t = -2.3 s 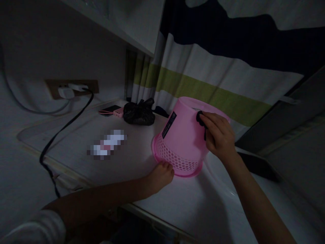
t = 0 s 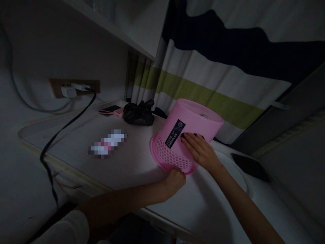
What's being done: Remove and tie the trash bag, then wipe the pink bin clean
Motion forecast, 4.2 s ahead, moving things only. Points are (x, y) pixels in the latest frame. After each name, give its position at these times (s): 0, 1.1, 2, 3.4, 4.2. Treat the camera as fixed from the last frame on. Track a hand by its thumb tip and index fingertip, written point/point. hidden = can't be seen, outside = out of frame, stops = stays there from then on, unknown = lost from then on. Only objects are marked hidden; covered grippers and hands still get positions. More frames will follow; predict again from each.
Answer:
small black wiping cloth: (189, 136) (182, 152) (193, 116) (195, 120) (184, 140)
right hand: (191, 149)/(181, 141) (182, 164)/(173, 158) (197, 126)/(190, 114) (199, 131)/(192, 120) (187, 150)/(178, 144)

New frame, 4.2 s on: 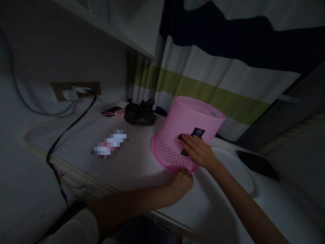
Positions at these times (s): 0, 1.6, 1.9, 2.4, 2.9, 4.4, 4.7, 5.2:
small black wiping cloth: (185, 138) (181, 153) (186, 141) (199, 111) (199, 114) (202, 115) (202, 117) (186, 149)
right hand: (188, 149)/(179, 143) (185, 163)/(177, 156) (190, 150)/(181, 143) (204, 118)/(200, 104) (201, 123)/(200, 109) (206, 122)/(201, 109) (206, 126)/(203, 112) (188, 158)/(179, 153)

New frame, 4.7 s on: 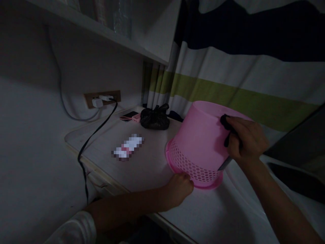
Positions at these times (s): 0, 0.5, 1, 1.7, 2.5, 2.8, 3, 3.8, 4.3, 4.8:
small black wiping cloth: (226, 123) (205, 158) (213, 136) (220, 135) (209, 134) (214, 121) (213, 122) (198, 162) (208, 133) (216, 129)
left hand: (187, 189)/(188, 189) (190, 186)/(189, 186) (192, 188)/(192, 188) (199, 191)/(198, 190) (201, 191)/(199, 191) (200, 191)/(200, 190) (191, 186)/(194, 186) (187, 183)/(186, 182) (190, 188)/(189, 187) (193, 191)/(191, 190)
right hand: (232, 134)/(227, 119) (208, 169)/(198, 162) (216, 149)/(208, 142) (223, 146)/(219, 138) (214, 148)/(202, 139) (222, 131)/(212, 114) (222, 131)/(212, 116) (200, 175)/(190, 167) (213, 145)/(205, 136) (220, 143)/(215, 132)

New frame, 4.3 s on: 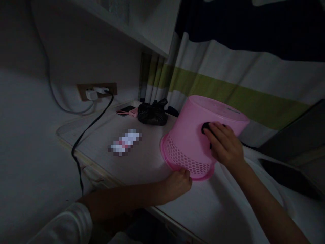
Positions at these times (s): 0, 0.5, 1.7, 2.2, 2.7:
small black wiping cloth: (208, 129) (216, 125) (215, 118) (217, 119) (215, 125)
left hand: (187, 183)/(185, 181) (189, 185)/(187, 184) (195, 185)/(192, 183) (183, 178)/(182, 177) (180, 178)/(179, 177)
right hand: (211, 141)/(205, 132) (219, 139)/(215, 128) (220, 130)/(215, 117) (222, 129)/(219, 115) (214, 138)/(212, 127)

